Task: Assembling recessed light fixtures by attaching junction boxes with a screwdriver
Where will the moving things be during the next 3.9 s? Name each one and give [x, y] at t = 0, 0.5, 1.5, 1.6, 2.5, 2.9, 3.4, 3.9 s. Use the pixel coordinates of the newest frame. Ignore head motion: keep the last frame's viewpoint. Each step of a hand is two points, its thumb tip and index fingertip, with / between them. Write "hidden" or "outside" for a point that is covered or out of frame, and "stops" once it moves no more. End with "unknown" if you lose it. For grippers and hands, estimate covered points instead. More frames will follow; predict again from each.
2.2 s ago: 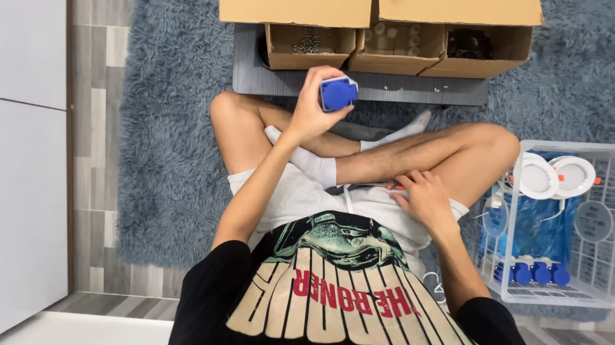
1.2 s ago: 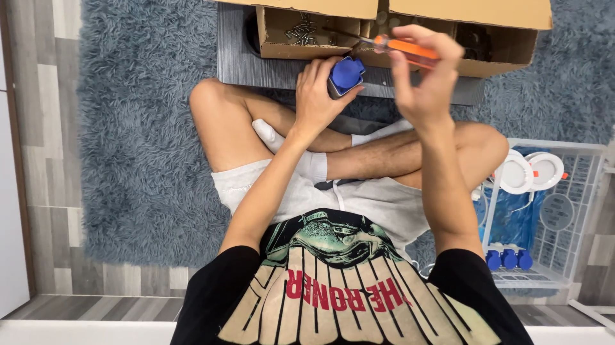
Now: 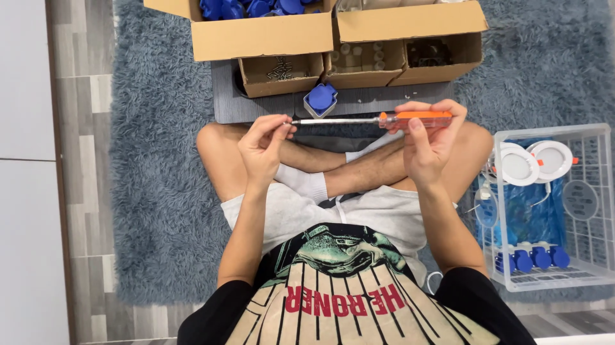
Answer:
blue-capped white socket box: [321, 101] [321, 101] [331, 99] [331, 100] [334, 94] [333, 91] stops
orange-handled screwdriver: [377, 121] [382, 129] [381, 57] [377, 58] [366, 42] [364, 45] [358, 46] [356, 47]
small metal screw: [289, 123] [298, 141] [346, 94] [345, 95] hidden hidden hidden hidden
left hand: [288, 124]/[287, 117] [301, 144]/[298, 137] [335, 109]/[335, 90] [335, 109]/[335, 91] [342, 102]/[340, 86] [345, 95]/[336, 88] stops
right hand: [417, 117]/[440, 107] [415, 125]/[442, 108] [391, 44]/[396, 35] [385, 44]/[387, 34] [351, 36]/outside [374, 42]/outside [346, 34]/outside [342, 36]/outside

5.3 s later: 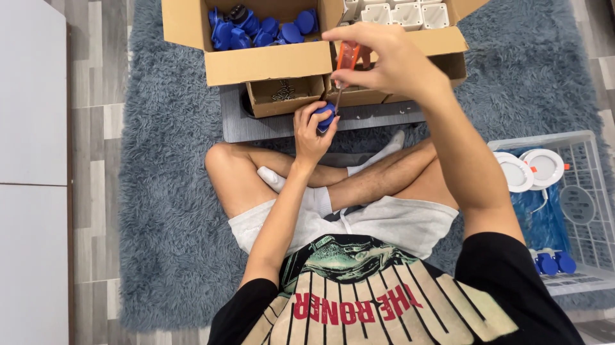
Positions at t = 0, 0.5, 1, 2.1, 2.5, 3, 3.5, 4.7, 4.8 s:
orange-handled screwdriver: [343, 77] [341, 77] [341, 75] [342, 83] [348, 82] [354, 75] [323, 84] [370, 127] [369, 134]
left hand: [336, 118]/[329, 114] [336, 118]/[328, 113] [335, 119]/[327, 115] [336, 122]/[328, 115] [332, 130]/[331, 113] [328, 133]/[326, 115] [329, 136]/[321, 112] [297, 131]/[285, 108] [299, 137]/[293, 118]
right hand: [336, 78]/[326, 36] [354, 78]/[322, 30] [325, 62]/[326, 26] [356, 83]/[326, 39] [348, 89]/[336, 46] [369, 62]/[378, 27] [329, 88]/[342, 73] [410, 130]/[426, 121] [409, 137]/[423, 128]

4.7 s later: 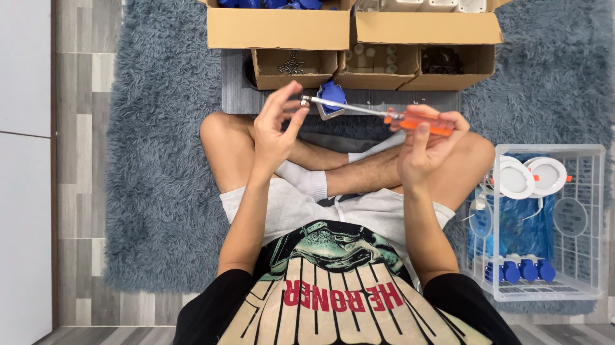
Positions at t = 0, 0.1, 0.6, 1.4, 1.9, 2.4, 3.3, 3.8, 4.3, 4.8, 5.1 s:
orange-handled screwdriver: [386, 115] [383, 122] [396, 133] [396, 142] [385, 147] [395, 137] [373, 73] [367, 60] [368, 60] [364, 64] [361, 60]
small metal screw: [305, 101] [303, 108] [319, 114] [322, 125] [312, 133] [317, 140] [340, 98] hidden hidden hidden hidden
left hand: [305, 108]/[296, 81] [307, 115]/[303, 93] [304, 99]/[310, 95] [318, 125]/[315, 118] [305, 133]/[307, 127] [319, 144]/[315, 136] [344, 105]/[339, 91] stops
right hand: [429, 125]/[448, 117] [426, 132]/[443, 124] [439, 143]/[453, 137] [439, 150]/[450, 143] [426, 156]/[440, 148] [437, 138]/[459, 119] [384, 64]/[398, 29] [350, 49]/[383, 11] [364, 67]/[366, 15] [376, 66]/[360, 14] [353, 55]/[354, 19]

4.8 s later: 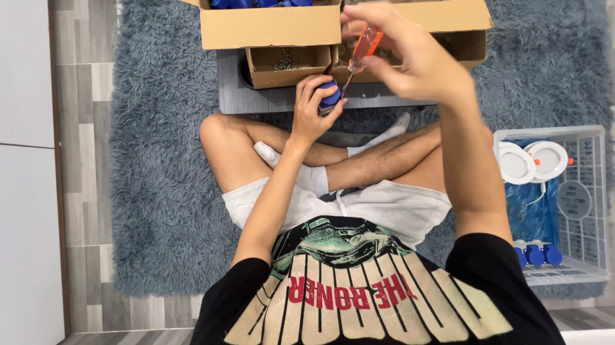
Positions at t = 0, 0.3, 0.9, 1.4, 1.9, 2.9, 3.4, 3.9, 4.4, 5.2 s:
right hand: [371, 62]/[350, 12] [347, 53]/[346, 18] [364, 60]/[347, 13] [349, 39]/outside [346, 45]/[357, 3] [347, 49]/[345, 2] [344, 43]/[350, 3] [362, 63]/[350, 15] [359, 53]/[356, 4] [355, 52]/[350, 13]

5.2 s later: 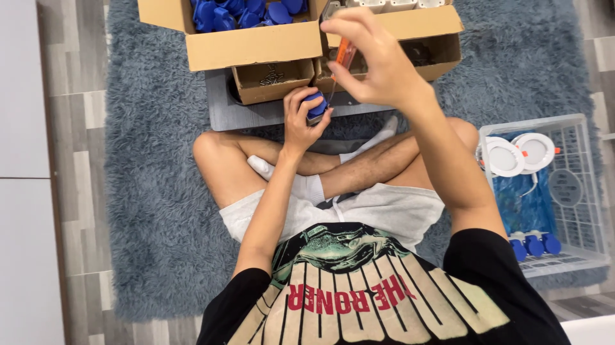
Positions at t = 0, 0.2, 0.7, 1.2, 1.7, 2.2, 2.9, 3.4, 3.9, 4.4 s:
orange-handled screwdriver: [338, 69] [337, 73] [336, 72] [340, 66] [336, 86] [334, 73] [333, 79] [337, 81] [340, 78] [341, 77]
right hand: [335, 63]/[325, 28] [348, 74]/[326, 38] [316, 59]/[329, 24] [323, 53]/[329, 17] [354, 85]/[321, 57] [331, 68]/[324, 25] [342, 83]/[318, 40] [326, 70]/[328, 38] [330, 67]/[346, 30] [332, 67]/[351, 27]

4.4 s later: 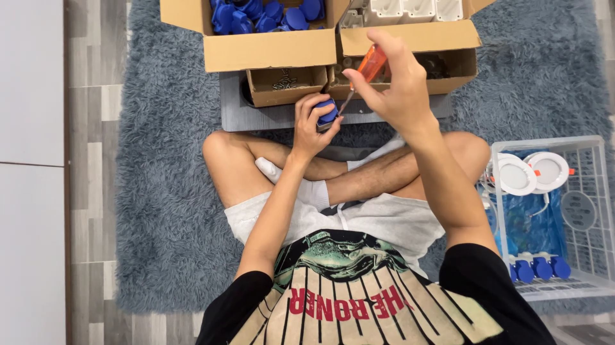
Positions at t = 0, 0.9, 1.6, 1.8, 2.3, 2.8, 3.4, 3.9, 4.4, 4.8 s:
orange-handled screwdriver: [357, 81] [354, 90] [376, 85] [361, 76] [330, 76] [356, 83] [388, 123] [381, 139] [378, 147] [376, 150]
small metal screw: hidden hidden hidden hidden hidden hidden [310, 115] [309, 139] [305, 149] [304, 152]
left hand: [340, 118]/[332, 106] [340, 119]/[332, 107] [339, 120]/[331, 109] [339, 119]/[331, 109] [342, 121]/[334, 109] [346, 121]/[338, 110] [310, 125]/[304, 107] [312, 139]/[315, 132] [300, 154]/[300, 149] [300, 155]/[300, 150]
right hand: [349, 72]/[372, 33] [357, 96]/[345, 51] [380, 77]/[416, 40] [377, 76]/[408, 55] [331, 87]/[342, 69] [363, 86]/[384, 74] [424, 127]/[446, 120] [418, 141]/[440, 131] [415, 149]/[436, 141] [412, 150]/[433, 141]

